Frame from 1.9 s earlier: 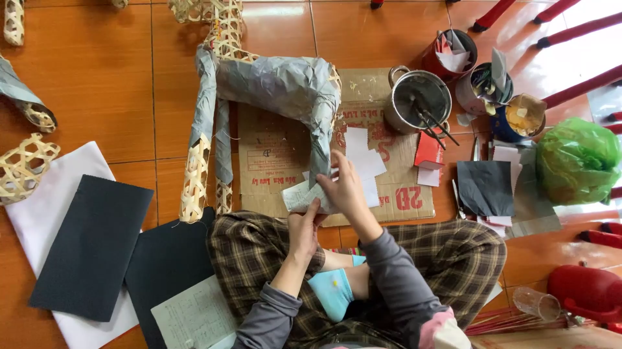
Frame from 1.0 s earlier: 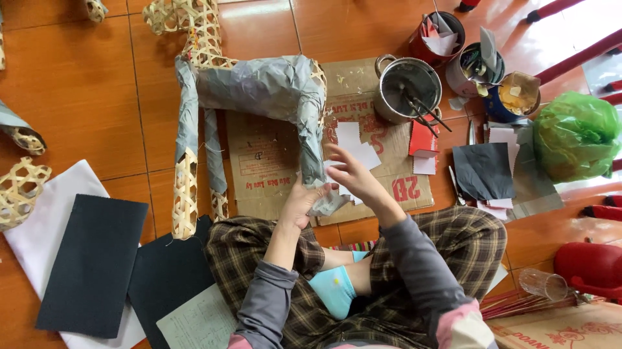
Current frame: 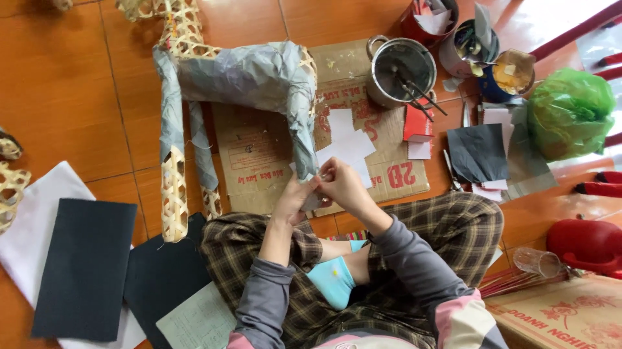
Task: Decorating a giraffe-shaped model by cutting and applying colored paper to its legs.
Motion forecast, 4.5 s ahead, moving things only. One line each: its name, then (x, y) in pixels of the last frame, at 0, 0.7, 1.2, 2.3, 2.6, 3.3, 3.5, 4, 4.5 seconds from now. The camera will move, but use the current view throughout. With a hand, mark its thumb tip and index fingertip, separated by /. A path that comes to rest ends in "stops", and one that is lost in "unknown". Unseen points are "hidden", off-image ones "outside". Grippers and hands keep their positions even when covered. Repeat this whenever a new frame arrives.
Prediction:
small pale printed paper piece: (312, 198) (341, 193) (346, 182) (317, 201) (314, 204) (316, 198) (322, 194) (310, 197) (310, 197)
small black paper square: (477, 152) (477, 152) (485, 144) (353, 157) (322, 167) (326, 183) (325, 206) (321, 215) (310, 214)
left hand: (329, 172)/(321, 165) (319, 178)/(322, 167) (314, 167)/(324, 166) (321, 171)/(321, 166) (319, 173)/(320, 167) (317, 171)/(316, 165) (310, 163)/(298, 155) (308, 238)/(328, 232) (282, 219)/(299, 209)
right hand: (309, 185)/(317, 177) (321, 179)/(319, 176) (483, 172)/(488, 160) (343, 185)/(338, 176) (305, 218)/(310, 209) (327, 189)/(330, 182) (328, 207)/(322, 185) (339, 204)/(330, 187) (341, 198)/(335, 180)

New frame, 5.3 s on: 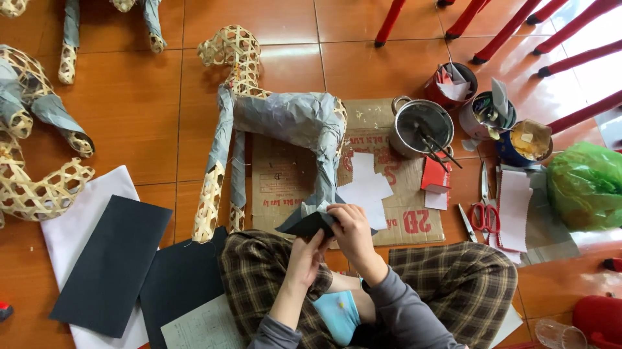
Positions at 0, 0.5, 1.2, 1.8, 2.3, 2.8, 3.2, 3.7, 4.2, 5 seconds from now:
small pale printed paper piece: (313, 207) (304, 211) hidden hidden (347, 207) (341, 200) hidden hidden hidden hidden
small black paper square: (311, 225) (311, 220) (333, 223) (340, 216) (339, 221) (333, 219) (326, 222) (325, 224) (325, 228) (329, 219)
left hand: (321, 230)/(324, 218) (321, 222)/(322, 215) (330, 193)/(317, 188) (344, 204)/(329, 183) (340, 206)/(327, 188) (341, 205)/(332, 195) (341, 208)/(332, 196) (334, 201)/(331, 196) (339, 209)/(333, 208) (338, 210)/(342, 196)
right hand: (334, 221)/(330, 215) (323, 200)/(332, 197) (317, 199)/(328, 177) (348, 214)/(357, 184) (355, 235)/(372, 213) (336, 216)/(344, 225) (330, 215)/(336, 213) (333, 214)/(335, 207) (324, 205)/(332, 206) (534, 253)/(532, 258)

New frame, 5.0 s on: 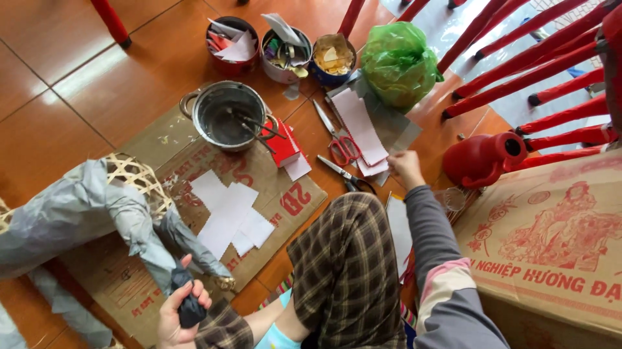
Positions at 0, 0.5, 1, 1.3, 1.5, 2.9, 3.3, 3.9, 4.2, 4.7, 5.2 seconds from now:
woven bamboo giraffe model partly covered in gray paper: (60, 215) (54, 216) (48, 217) (47, 219) (52, 220) (39, 234) (43, 236) (53, 244) (24, 245) (53, 226) (41, 247)
small black paper square: (188, 301) (191, 297) (188, 296) (184, 297) (186, 302) (181, 317) (175, 325) (177, 340) outside (188, 335) (177, 337)
long glossy red paper strip with white back: (361, 126) (376, 118) (557, 219) outside (339, 325) (300, 341) (308, 324) (336, 261) (294, 185) (313, 167) (284, 187)
white-backed paper strip with serrated edge: hidden (377, 119) (575, 240) outside (339, 331) outside stops
short red paper strip with white back: hidden hidden (466, 192) (445, 216) (427, 236) stops
left hand: (189, 286)/(189, 260) (192, 281)/(189, 258) (187, 281)/(187, 260) (182, 283)/(183, 263) (184, 290)/(185, 267) (175, 301)/(175, 279) (170, 306)/(172, 309) (171, 318)/(172, 326) (163, 331)/(169, 332) (177, 314)/(173, 299) (165, 317)/(159, 301)
right hand: (387, 159)/(388, 164) (404, 146)/(401, 149) (573, 205)/(601, 192) outside (297, 341)/(266, 298) unknown

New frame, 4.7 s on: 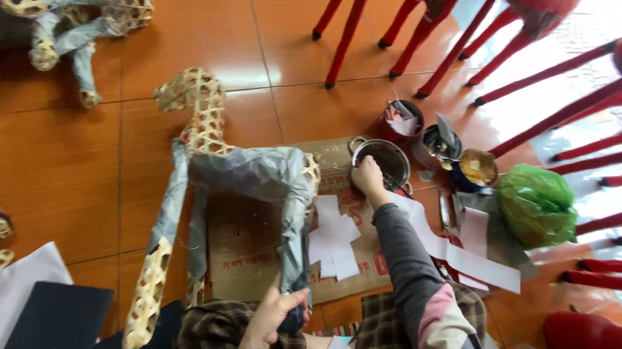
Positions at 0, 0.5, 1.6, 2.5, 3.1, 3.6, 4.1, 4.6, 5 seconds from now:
woven bamboo giraffe model partly covered in gray paper: (253, 174) (237, 182) stops
long glossy red paper strip with white back: (442, 247) (426, 247) (346, 297) (344, 278) (359, 277) (360, 280) (359, 279) (356, 283) (342, 286)
left hand: (307, 290)/(300, 277) (300, 286)/(292, 271) (244, 288)/(265, 281) (280, 297)/(277, 299) (272, 296)/(275, 287) (320, 307)/(292, 273) (307, 300)/(289, 279) (299, 298)/(287, 280) (281, 297)/(281, 277)
right hand: (360, 170)/(361, 167) (354, 188)/(356, 176) (285, 321)/(273, 300) (316, 294)/(321, 296) (314, 294)/(322, 284) (313, 292)/(319, 284) (318, 294)/(318, 309) (281, 287)/(289, 275) (274, 282)/(277, 280)

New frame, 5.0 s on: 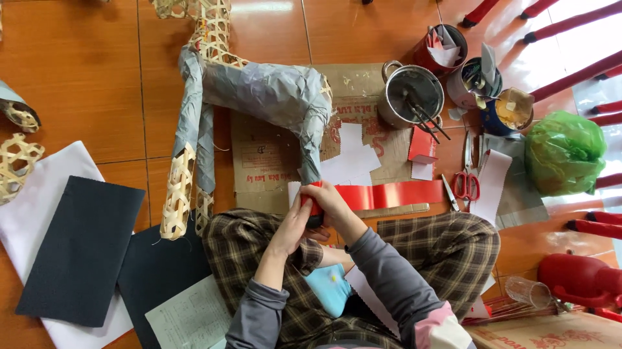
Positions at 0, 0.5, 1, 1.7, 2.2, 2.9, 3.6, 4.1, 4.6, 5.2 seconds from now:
small black paper square: (314, 221) (314, 224) (316, 225) (319, 225) (317, 229) (321, 229) (309, 235) stops
long glossy red paper strip with white back: (364, 197) (317, 201) (342, 143) (332, 169) (377, 180) (359, 186) (260, 156) (371, 168) (336, 175) (352, 171)
left hand: (309, 196)/(307, 181) (271, 192)/(235, 180) (385, 157)/(402, 131) (337, 192)/(315, 178) (330, 196)/(308, 182) (333, 198)/(309, 169) (269, 148)/(233, 126) (348, 188)/(341, 165) (328, 183)/(305, 167) (327, 182)/(304, 168)
right hand: (298, 189)/(300, 189) (294, 189)/(303, 188) (318, 202)/(331, 182) (336, 181)/(335, 179) (444, 169)/(455, 173) (304, 167)/(307, 186) (301, 172)/(308, 167) (324, 178)/(338, 165) (325, 174)/(328, 172) (389, 166)/(413, 162)

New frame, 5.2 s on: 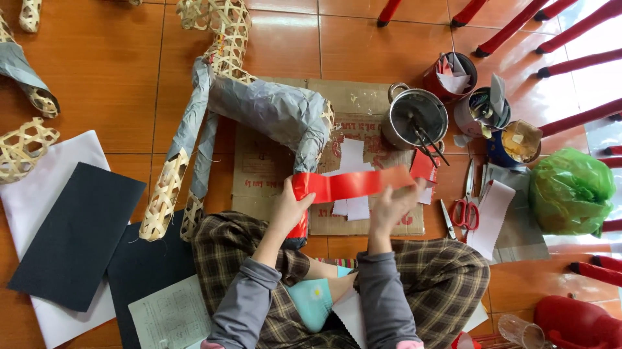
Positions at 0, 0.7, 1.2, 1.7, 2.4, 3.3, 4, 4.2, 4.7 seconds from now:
long glossy red paper strip with white back: (345, 185) (299, 198) (284, 192) (320, 112) (329, 171) (301, 192) (323, 151) (320, 152) (308, 177)
left hand: (318, 194)/(298, 178) (322, 210)/(291, 170) (262, 170)/(235, 143) (329, 150)/(333, 107) (320, 181)/(301, 166) (320, 184)/(299, 155) (329, 180)/(329, 161) (325, 181)/(329, 162) (327, 182)/(305, 154)
right hand: (384, 185)/(408, 183) (301, 162)/(292, 172) (286, 191)/(297, 181) (300, 194)/(304, 177) (318, 172)/(319, 174) (309, 146)/(298, 160) (345, 156)/(331, 154) (329, 150)/(329, 148) (325, 148)/(323, 152)

